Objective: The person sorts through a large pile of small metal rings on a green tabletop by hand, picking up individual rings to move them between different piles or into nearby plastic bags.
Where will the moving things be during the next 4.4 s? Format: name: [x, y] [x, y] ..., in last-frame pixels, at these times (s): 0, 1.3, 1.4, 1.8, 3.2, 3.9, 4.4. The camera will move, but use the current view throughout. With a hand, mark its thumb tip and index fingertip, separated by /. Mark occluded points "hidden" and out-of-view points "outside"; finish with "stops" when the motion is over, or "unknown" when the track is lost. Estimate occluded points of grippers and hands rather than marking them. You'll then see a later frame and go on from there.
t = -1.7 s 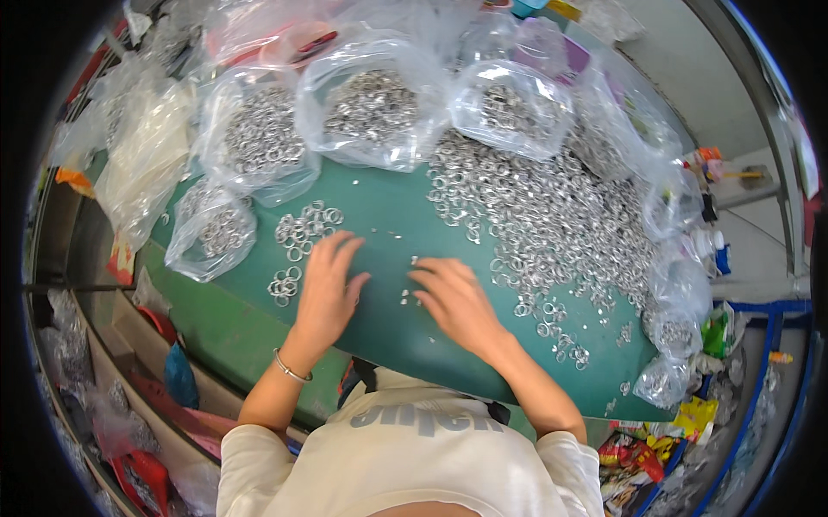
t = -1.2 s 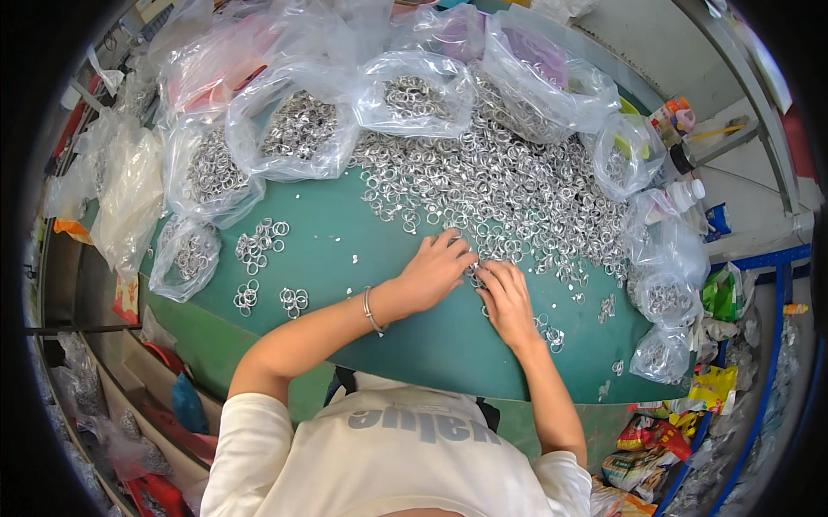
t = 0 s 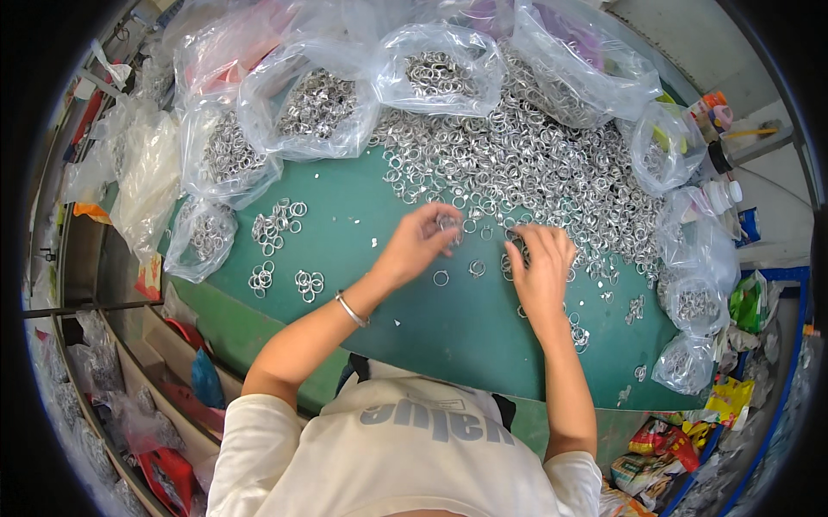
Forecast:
small silver ring: [446, 225] [394, 184] [364, 143] hidden hidden hidden hidden
small silver ring: hidden hidden hidden hidden [538, 333] [484, 325] [262, 279]
left hand: [457, 236]/[462, 221] [391, 189]/[394, 181] [361, 148]/[362, 140] [434, 256]/[445, 215] [526, 299]/[539, 281] [478, 338]/[480, 333] [268, 286]/[261, 281]
right hand: [509, 246]/[514, 234] [480, 246]/[484, 228] [485, 248]/[487, 237] [524, 296]/[540, 268] [539, 333]/[544, 326] [488, 331]/[489, 319] [526, 311]/[530, 299]

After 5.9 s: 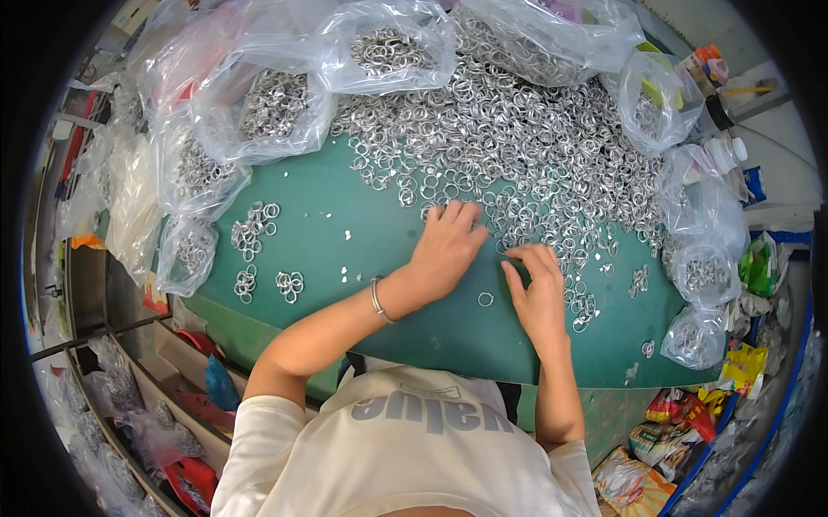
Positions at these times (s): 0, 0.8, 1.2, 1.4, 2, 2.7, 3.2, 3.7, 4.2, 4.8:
small silver ring: hidden [482, 247] [479, 253] [480, 258] [485, 270] [237, 289] hidden hidden hidden hidden
left hand: [476, 243]/[483, 231] [465, 237]/[480, 242] [460, 251]/[479, 250] [467, 261]/[475, 253] [468, 275]/[471, 261] [240, 295]/[232, 290] [317, 269]/[317, 256] [462, 234]/[474, 217] [487, 254]/[498, 238] [475, 246]/[486, 227]
right hand: [508, 265]/[512, 253] [492, 255]/[491, 238] [485, 260]/[483, 245] [491, 258]/[489, 249] [486, 266]/[481, 262] [507, 249]/[511, 214] [536, 240]/[539, 227] [506, 261]/[513, 247] [523, 220]/[523, 209] [524, 333]/[527, 322]

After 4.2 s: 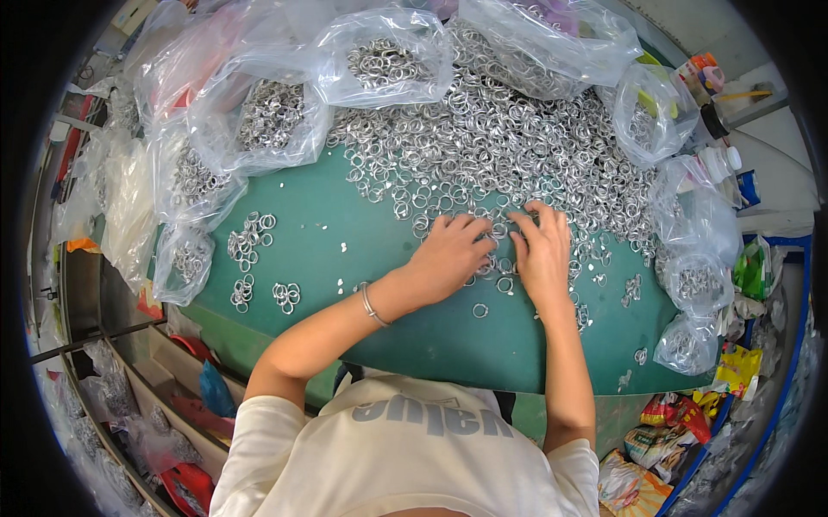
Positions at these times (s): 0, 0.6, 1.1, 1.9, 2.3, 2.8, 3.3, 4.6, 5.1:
small silver ring: hidden hidden hidden [523, 287] [512, 317] [510, 334] [512, 324] [299, 295] [257, 303]
left hand: [482, 265]/[492, 249] [470, 257]/[481, 239] [494, 298]/[516, 284] [512, 297]/[527, 281] [498, 323]/[517, 312] [500, 343]/[521, 327] [506, 334]/[516, 323] [303, 305]/[300, 296] [254, 306]/[261, 302]
right hand: [517, 232]/[517, 221] [517, 342]/[520, 331] [556, 324]/[574, 306] [551, 320]/[557, 315] [552, 339]/[563, 325] [561, 337]/[571, 330] [569, 337]/[577, 331] [519, 326]/[512, 325] unknown

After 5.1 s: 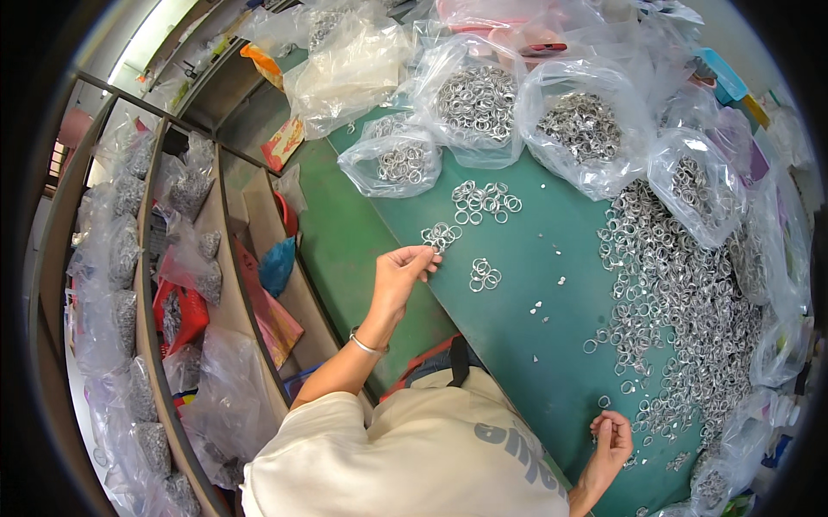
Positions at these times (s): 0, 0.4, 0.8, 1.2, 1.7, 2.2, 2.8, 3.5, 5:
small bunch of silver rings: hidden hidden [630, 459] [626, 459] [617, 470] [604, 457] [633, 495] hidden [671, 504]
left hand: [431, 251]/[437, 252] [429, 250]/[427, 239] [455, 261]/[460, 251] [583, 424]/[604, 416] [582, 443]/[612, 435] [579, 448]/[602, 443] [615, 473]/[640, 475] [640, 393]/[650, 393] [637, 413]/[660, 403]

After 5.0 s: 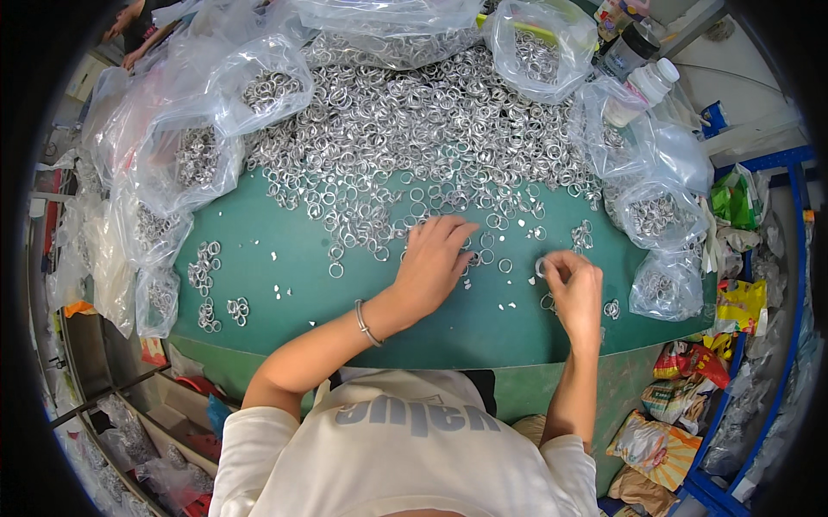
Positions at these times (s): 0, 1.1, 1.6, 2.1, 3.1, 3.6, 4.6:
small silver ring: hidden [501, 261] [487, 255] [504, 250] [503, 282] [535, 249] [527, 15]
small silver ring: hidden [476, 253] [480, 257] [462, 246] [464, 264] [456, 250] [446, 233]
left hand: [469, 257]/[476, 227] [468, 255]/[478, 244] [472, 253]/[477, 248] [461, 246]/[470, 241] [464, 262]/[472, 258] [452, 250]/[458, 247] [437, 233]/[449, 229]
right hand: [546, 267]/[548, 266] [507, 272]/[505, 257] [484, 264]/[482, 249] [508, 252]/[501, 250] [505, 279]/[500, 280] [542, 251]/[541, 245] [542, 12]/[532, 9]

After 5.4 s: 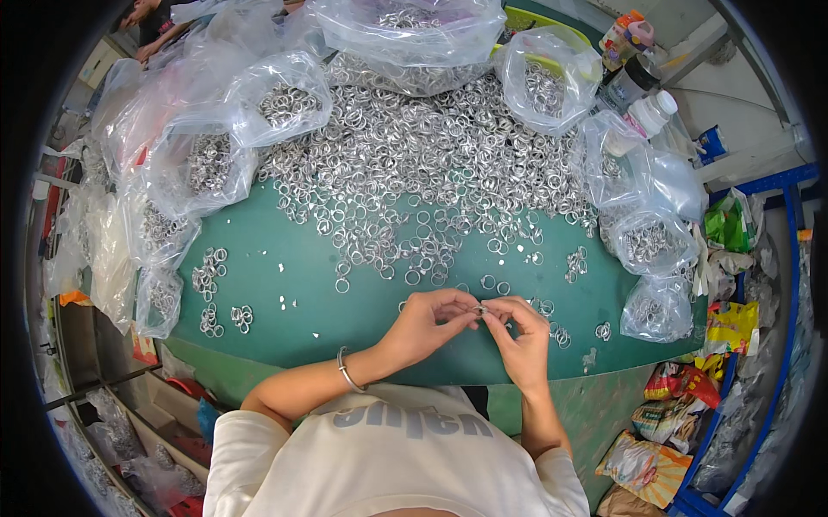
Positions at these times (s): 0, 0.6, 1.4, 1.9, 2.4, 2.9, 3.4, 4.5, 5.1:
small silver ring: [480, 310] [313, 331] [213, 321] hidden hidden hidden hidden hidden hidden
small silver ring: hidden hidden hidden hidden [452, 275] [469, 293] [543, 313] hidden hidden
small silver ring: hidden hidden hidden hidden hidden [357, 257] [472, 325] [459, 288] [411, 310]
left hand: [473, 316]/[476, 308] [307, 334]/[305, 324] [212, 326]/[206, 320] [319, 305]/[316, 282] [372, 264]/[371, 251] [352, 257]/[356, 243] [470, 319]/[476, 307] [455, 299]/[459, 283] [399, 304]/[416, 298]
right hand: [484, 316]/[485, 303] [480, 312]/[478, 297] [450, 307]/[448, 294] [429, 275]/[428, 248] [454, 274]/[453, 273] [476, 294]/[473, 289] [548, 321]/[549, 313] [494, 294]/[498, 291] [430, 318]/[425, 311]

